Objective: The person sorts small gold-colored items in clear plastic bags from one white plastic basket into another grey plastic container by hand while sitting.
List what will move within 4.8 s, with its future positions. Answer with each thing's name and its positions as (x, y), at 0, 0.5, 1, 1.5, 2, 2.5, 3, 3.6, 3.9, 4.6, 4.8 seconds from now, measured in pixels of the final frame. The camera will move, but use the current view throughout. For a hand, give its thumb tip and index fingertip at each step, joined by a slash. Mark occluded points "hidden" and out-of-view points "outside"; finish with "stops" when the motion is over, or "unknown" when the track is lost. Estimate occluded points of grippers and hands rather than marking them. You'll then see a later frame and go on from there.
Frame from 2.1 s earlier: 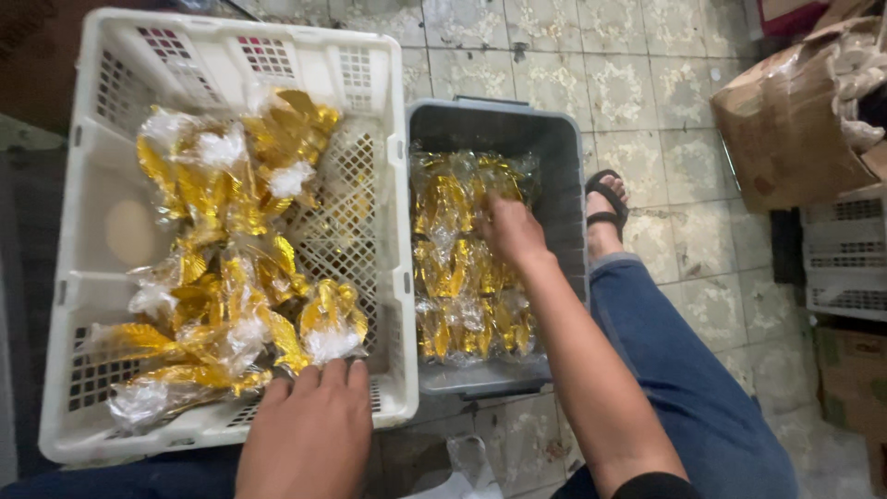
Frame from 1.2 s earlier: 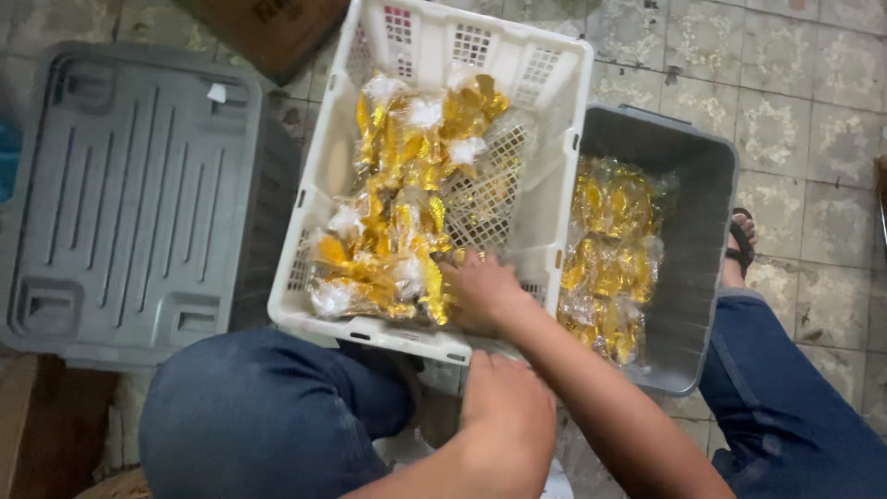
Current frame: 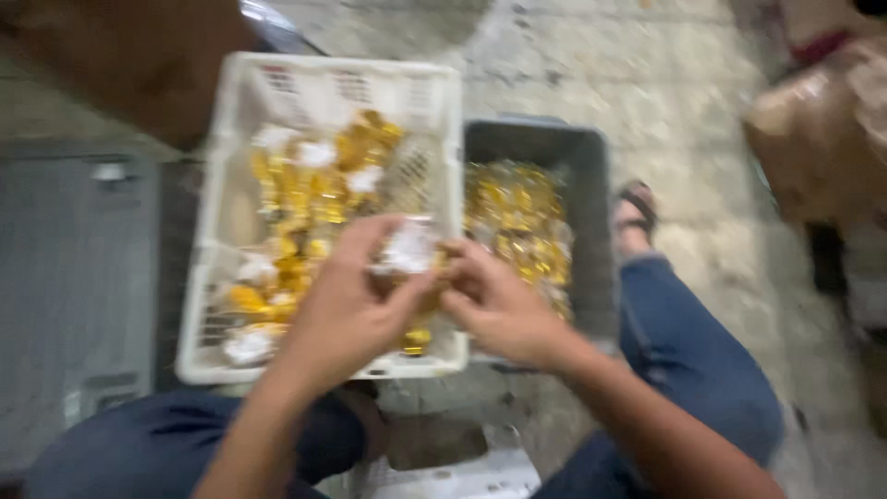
bunch of bagged gold ornaments: (412, 277) (376, 323) (364, 296) (365, 281) (374, 279) (375, 278) (400, 287) (383, 331) (383, 333) (377, 324) (377, 327)
bagged gold ornament: hidden (457, 295) (540, 197) (531, 189) stops
left hand: (426, 276)/(407, 224) (419, 348)/(401, 291) (404, 290)/(369, 252) (399, 271)/(363, 237) (403, 273)/(368, 237) (409, 269)/(372, 236) (419, 256)/(416, 226) (420, 337)/(415, 270) (414, 347)/(409, 329) (408, 325)/(402, 327) (404, 323)/(413, 329)
right hand: (436, 292)/(431, 250) (429, 329)/(418, 276) (543, 205)/(517, 196) (545, 218)/(523, 201) (518, 201)/(530, 197) (525, 191)/(523, 200) (428, 303)/(414, 250) (450, 343)/(407, 268) (465, 351)/(428, 274) (449, 336)/(417, 278) (461, 338)/(431, 279)

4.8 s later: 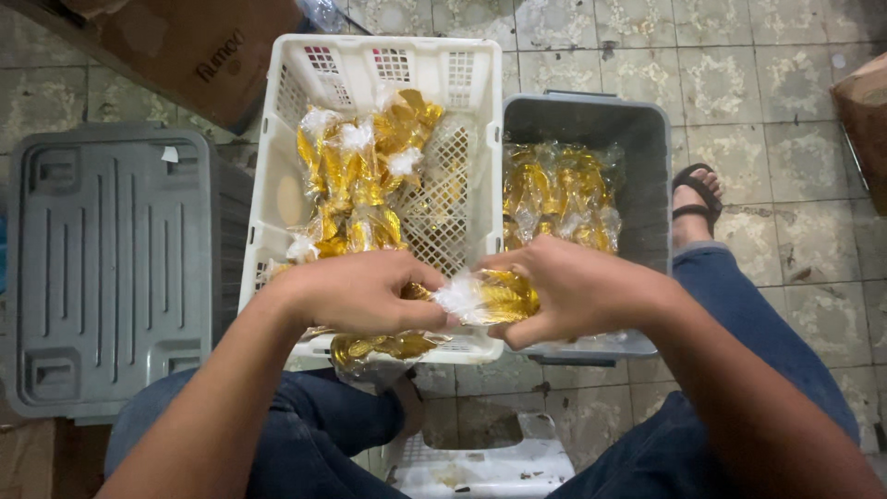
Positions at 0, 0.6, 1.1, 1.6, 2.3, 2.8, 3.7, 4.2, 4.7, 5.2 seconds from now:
bunch of bagged gold ornaments: (423, 316) (418, 328) (417, 329) (317, 304) (427, 240) (449, 231) (446, 222) (442, 232) (439, 259) (456, 262)
bagged gold ornament: hidden hidden hidden hidden hidden hidden (494, 237) (485, 234) (541, 184) (665, 178)
left hand: (450, 315)/(458, 321) (439, 324)/(441, 346) (422, 329)/(429, 347) (345, 313)/(332, 334) (429, 179)/(402, 196) (487, 270)/(462, 191) (444, 261)/(441, 197) (457, 255)/(428, 221) (458, 272)/(436, 243) (476, 280)/(451, 233)
right hand: (507, 334)/(479, 271) (509, 349)/(495, 305) (513, 352)/(504, 321) (588, 347)/(581, 311) (447, 275)/(437, 250) (456, 212)/(440, 212) (465, 198)/(468, 203) (461, 228)/(472, 235) (538, 188)/(534, 199) (663, 188)/(665, 177)

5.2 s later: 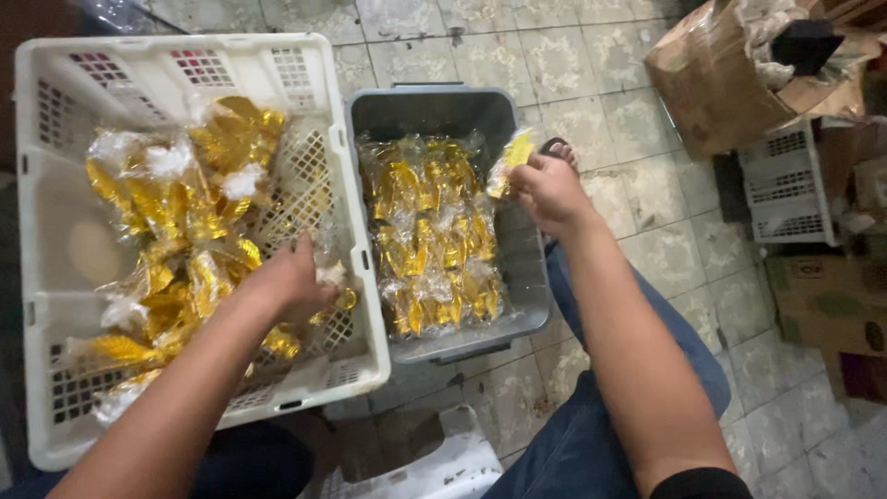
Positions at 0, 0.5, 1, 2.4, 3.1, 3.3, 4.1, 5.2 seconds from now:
bagged gold ornament: (511, 162) (475, 166) (464, 173) hidden hidden hidden hidden hidden
bagged gold ornament: hidden hidden (326, 284) (418, 167) (476, 175) (472, 175) (440, 170) hidden
bagged gold ornament: hidden hidden hidden hidden hidden hidden (300, 272) (340, 168)
left hand: (346, 301)/(311, 253) (315, 312)/(302, 257) (316, 310)/(299, 314) (382, 238)/(383, 204) (337, 227)/(338, 184) (333, 232)/(335, 189) (226, 207)/(271, 180) (285, 219)/(295, 170)
right hand: (510, 172)/(512, 161) (474, 181)/(484, 168) (462, 195)/(473, 186) (424, 139)/(417, 128) (497, 176)/(484, 171) (487, 173)/(475, 168) (427, 143)/(433, 132) (381, 160)/(381, 139)

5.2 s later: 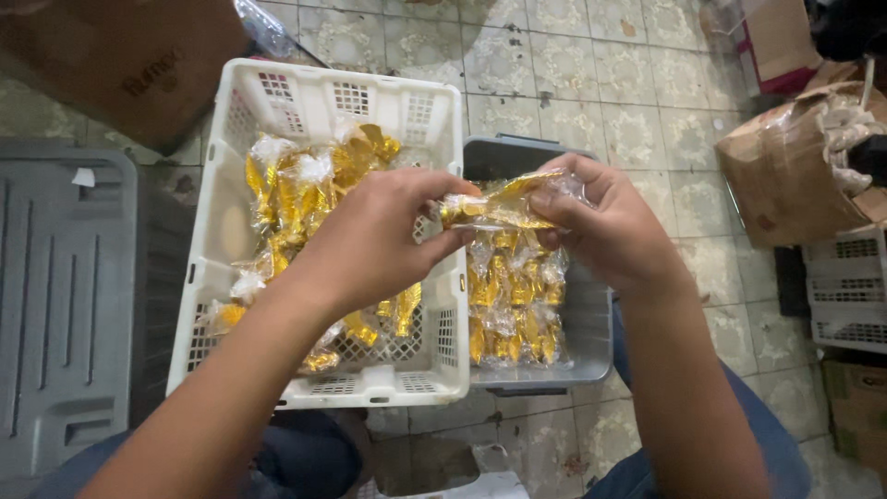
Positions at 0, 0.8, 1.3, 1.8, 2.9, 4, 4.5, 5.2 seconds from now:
bagged gold ornament: (506, 204) (492, 201) (489, 176) (474, 190) stops
bagged gold ornament: (406, 308) (406, 308) (406, 308) (406, 308) (406, 308) (397, 301) (500, 259) (517, 185)
left hand: (463, 237)/(472, 199) (487, 177)/(477, 261) (456, 226)/(451, 251) (452, 215)/(450, 230) (442, 204)/(439, 216) (430, 213)/(413, 221) (502, 293)/(500, 251) (448, 268)/(436, 189)
right hand: (533, 202)/(528, 184) (489, 212)/(496, 199) (504, 177)/(496, 173) (496, 194)/(487, 196) (502, 203)/(492, 216) (406, 334)/(409, 338) (521, 285)/(518, 258) (552, 189)/(552, 191)

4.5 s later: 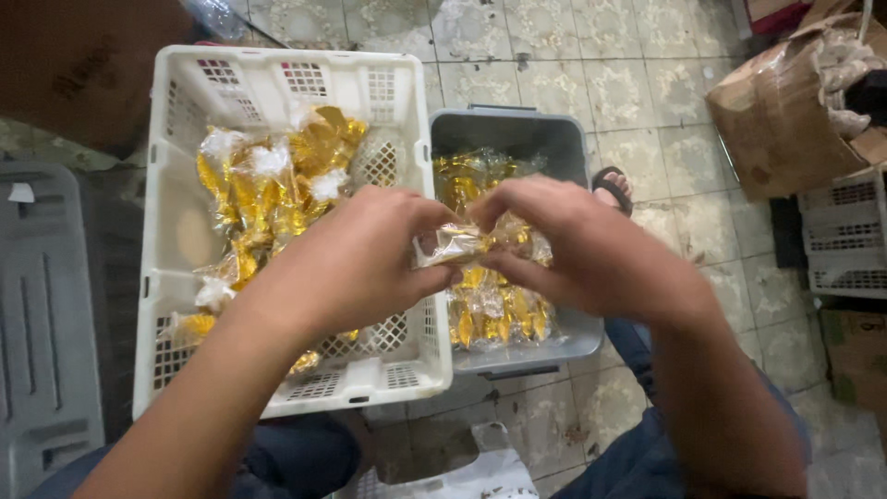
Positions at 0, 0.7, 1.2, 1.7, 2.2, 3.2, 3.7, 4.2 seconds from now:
bagged gold ornament: (464, 244) (495, 156) (492, 164) (494, 169) (495, 166) (507, 174) stops
left hand: (466, 282)/(464, 235) (417, 256)/(396, 172) (409, 251)/(385, 180) (404, 246)/(379, 183) (388, 243)/(378, 192) (368, 229)/(352, 189) (370, 268)/(353, 251) (380, 298)/(357, 261)
right hand: (488, 271)/(482, 242) (531, 158)/(532, 159) (519, 167)/(515, 171) (526, 170)/(524, 175) (507, 188)/(504, 154) (514, 214)/(531, 182) (563, 274)/(565, 254) (531, 333)/(519, 300)

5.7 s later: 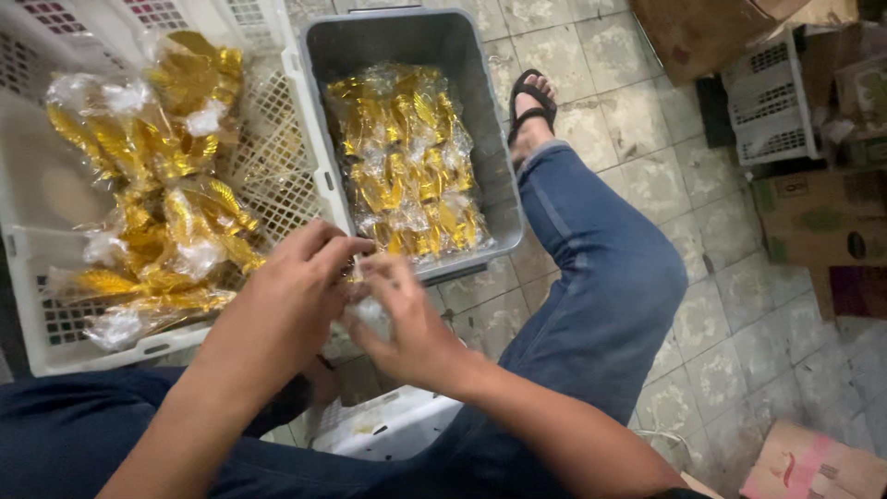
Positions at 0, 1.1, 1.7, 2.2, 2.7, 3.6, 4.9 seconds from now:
bagged gold ornament: (360, 284) (392, 267) (373, 222) (376, 223) (377, 225) hidden (379, 242)
bagged gold ornament: hidden hidden hidden hidden hidden (199, 226) (399, 208)
left hand: (353, 292)/(371, 252) (400, 233)/(389, 202) (222, 144)/(225, 106) (204, 143)/(212, 109) (42, 113)/(75, 73) outside (302, 191)/(287, 139)
right hand: (345, 315)/(351, 292) (396, 275)/(399, 248) (368, 243)/(379, 237) (364, 249)/(378, 242) (364, 239)/(375, 230) (170, 224)/(165, 227) (378, 219)/(401, 221)

